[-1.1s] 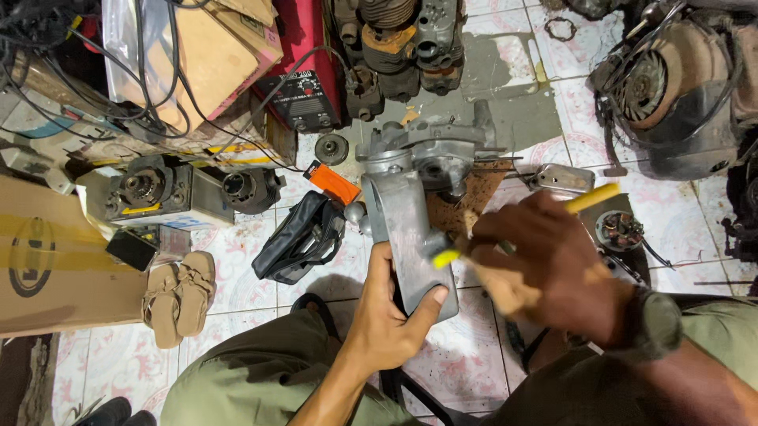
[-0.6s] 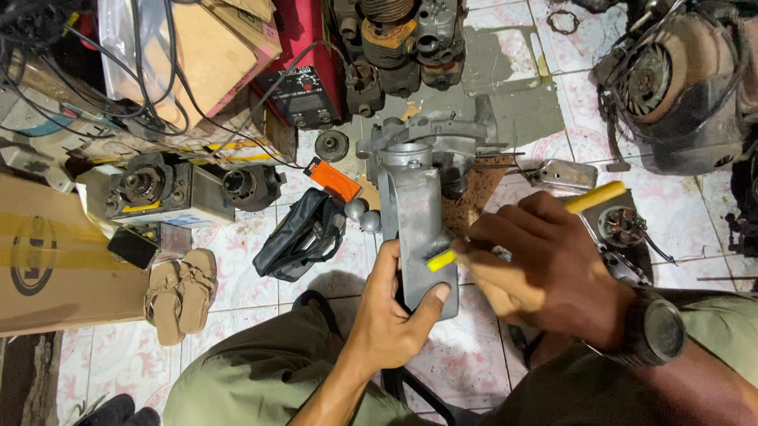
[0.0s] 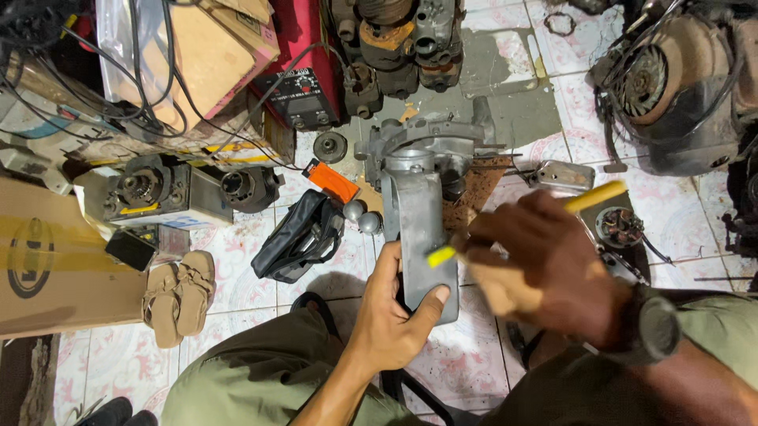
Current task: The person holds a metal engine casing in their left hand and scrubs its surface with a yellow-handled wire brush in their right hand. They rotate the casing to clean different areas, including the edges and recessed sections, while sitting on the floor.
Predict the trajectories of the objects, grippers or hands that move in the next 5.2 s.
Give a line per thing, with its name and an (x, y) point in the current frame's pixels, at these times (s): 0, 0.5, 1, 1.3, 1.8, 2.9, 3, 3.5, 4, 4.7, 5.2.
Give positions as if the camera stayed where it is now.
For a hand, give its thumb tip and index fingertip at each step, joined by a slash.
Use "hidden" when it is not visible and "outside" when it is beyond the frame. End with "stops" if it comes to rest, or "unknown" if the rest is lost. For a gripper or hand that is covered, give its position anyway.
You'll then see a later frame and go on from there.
grey metal engine casing: (420, 243) (425, 246) (428, 247) (429, 248) (427, 249) (428, 251) (425, 253) (427, 252) (423, 258) (418, 241) (412, 242)
yellow-handled wire brush: (527, 222) (529, 222) (519, 229) (529, 222) (519, 232) (518, 231) (525, 222) (531, 219) (554, 202) (507, 222) (513, 213)
left hand: (443, 287)/(431, 253) (447, 292)/(435, 257) (446, 294)/(438, 258) (448, 294)/(437, 260) (446, 296)/(438, 262) (446, 290)/(436, 268) (444, 285)/(433, 269) (443, 282)/(432, 268) (403, 250)/(396, 282) (426, 263)/(424, 261) (410, 262)/(409, 251)
right hand: (481, 259)/(464, 257) (476, 273)/(466, 258) (473, 250)/(457, 265) (488, 262)/(463, 259) (464, 263)/(455, 266) (477, 257)/(460, 269) (472, 258)/(464, 263) (469, 242)/(460, 251) (490, 221)/(497, 216) (451, 240)/(450, 251) (468, 234)/(465, 247)

